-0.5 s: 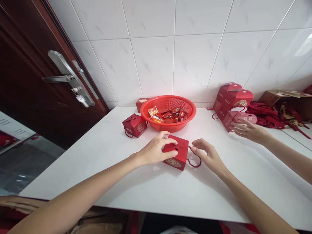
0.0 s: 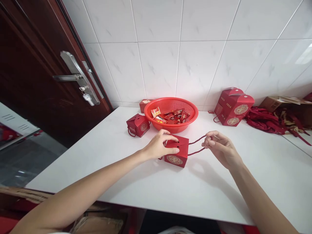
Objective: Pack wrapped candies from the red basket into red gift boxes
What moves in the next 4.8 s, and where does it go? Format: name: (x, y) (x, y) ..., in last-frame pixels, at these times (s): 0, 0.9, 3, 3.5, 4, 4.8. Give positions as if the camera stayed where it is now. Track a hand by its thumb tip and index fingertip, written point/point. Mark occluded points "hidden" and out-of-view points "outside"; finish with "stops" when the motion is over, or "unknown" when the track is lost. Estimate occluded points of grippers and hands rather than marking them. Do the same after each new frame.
red gift box with cord handles: (176, 151) (175, 148) (236, 126) (238, 126) stops
red gift box with cord handles: (138, 125) (138, 125) (138, 125) (138, 125) (139, 126) (129, 135)
left hand: (179, 151)/(178, 142) (173, 133)/(181, 122) (173, 150)/(178, 139) (172, 148)/(177, 140) (136, 117)/(137, 111) (131, 111)/(135, 115)
right hand: (210, 140)/(208, 137) (174, 130)/(176, 133) (248, 100)/(249, 100) unknown

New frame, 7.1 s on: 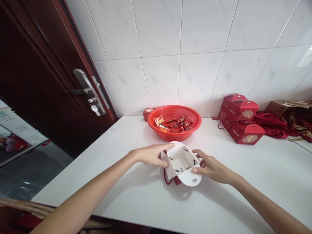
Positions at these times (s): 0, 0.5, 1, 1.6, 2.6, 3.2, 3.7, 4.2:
bunch of red candy packets: hidden hidden hidden (174, 114) (203, 121) (212, 134) (217, 138) (217, 144)
left hand: (166, 168)/(178, 145) (172, 124)/(175, 123) (179, 118)/(177, 118) (174, 117)/(177, 112) (206, 120)/(206, 121) (220, 131)/(217, 132) (225, 142)/(220, 136) (220, 136)/(216, 134)
right hand: (191, 168)/(189, 155) (207, 145)/(201, 152) (205, 152)/(201, 155) (206, 151)/(202, 154) (217, 141)/(207, 137) (228, 138)/(221, 132) (221, 140)/(224, 129) (222, 138)/(213, 137)

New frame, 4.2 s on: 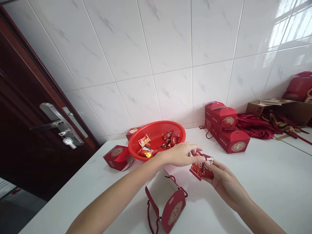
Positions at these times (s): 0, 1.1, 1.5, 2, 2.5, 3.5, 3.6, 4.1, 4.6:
bunch of red candy packets: (202, 166) (203, 169) (203, 170) (202, 171) (202, 172) (200, 175) (201, 175) (202, 173) (204, 168)
left hand: (203, 156)/(201, 152) (168, 148)/(171, 140) (168, 151)/(171, 144) (165, 146)/(168, 144) (164, 137)/(166, 138) (173, 153)/(174, 142) (173, 152)/(173, 145) (165, 143)/(171, 136) (175, 139)/(175, 130)
right hand: (205, 159)/(197, 158) (204, 160)/(197, 159) (203, 161)/(198, 164) (202, 162)/(198, 166) (201, 162)/(197, 166) (200, 165)/(200, 170) (200, 165)/(199, 169) (201, 164)/(200, 168) (204, 160)/(200, 163)

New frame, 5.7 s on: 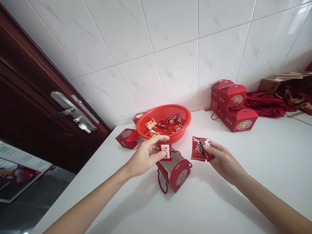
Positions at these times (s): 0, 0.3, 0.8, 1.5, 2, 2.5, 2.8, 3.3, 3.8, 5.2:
red gift box with cord handles: (175, 170) (175, 170) (171, 178) (172, 175) (172, 176) (172, 173) (171, 173) (170, 168) (171, 165) (172, 168)
bunch of red candy packets: (201, 149) (200, 149) (174, 153) (170, 153) (171, 158) (171, 160) (164, 155) (170, 166) (170, 166) hidden
small red candy with white label: (165, 151) (173, 168) (173, 168) (173, 168) hidden hidden hidden hidden hidden hidden
left hand: (167, 151)/(170, 139) (166, 159)/(170, 156) (166, 176)/(171, 151) (162, 195)/(172, 149) (164, 193)/(168, 145) (164, 191)/(167, 144) (165, 186)/(169, 143) (165, 183)/(165, 141) (168, 181)/(163, 137) (170, 162)/(171, 149)
right hand: (203, 143)/(198, 146) (200, 144)/(195, 144) (174, 146)/(168, 144) (165, 150)/(163, 147) (168, 157)/(169, 156) (167, 149)/(172, 154) (161, 151)/(163, 152) (175, 164)/(168, 160) (181, 157)/(179, 142) (182, 155)/(174, 148)

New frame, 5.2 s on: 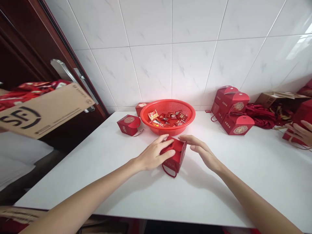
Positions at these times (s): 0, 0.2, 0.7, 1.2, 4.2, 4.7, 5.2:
red gift box with cord handles: (174, 156) (175, 157) (175, 158) (172, 156) (253, 114) (255, 113) (251, 112)
left hand: (174, 150)/(174, 140) (174, 148)/(175, 141) (174, 153)/(177, 144) (170, 151)/(165, 135) (159, 135)/(160, 137) (158, 135)/(159, 137) (133, 115)/(134, 114)
right hand: (187, 145)/(179, 138) (179, 148)/(177, 136) (183, 147)/(175, 141) (190, 133)/(194, 139) (253, 111)/(254, 113) (259, 117)/(258, 113) (256, 107)/(268, 105)

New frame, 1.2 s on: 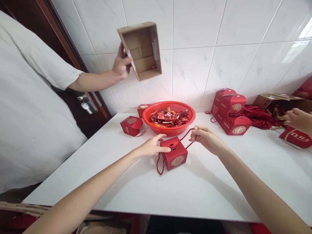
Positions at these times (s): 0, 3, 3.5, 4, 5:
red gift box with cord handles: (174, 153) (249, 117) (251, 116) (248, 114) (248, 114)
red gift box with gold emblem: (132, 126) (132, 126) (132, 126) (134, 125) (138, 129)
left hand: (172, 150)/(167, 135) (162, 135)/(162, 137) (160, 134)/(161, 136) (137, 116)/(137, 115) (135, 109)/(134, 117)
right hand: (190, 132)/(194, 138) (250, 112)/(252, 114) (256, 117)/(255, 114) (253, 108)/(264, 106) (195, 146)/(189, 139)

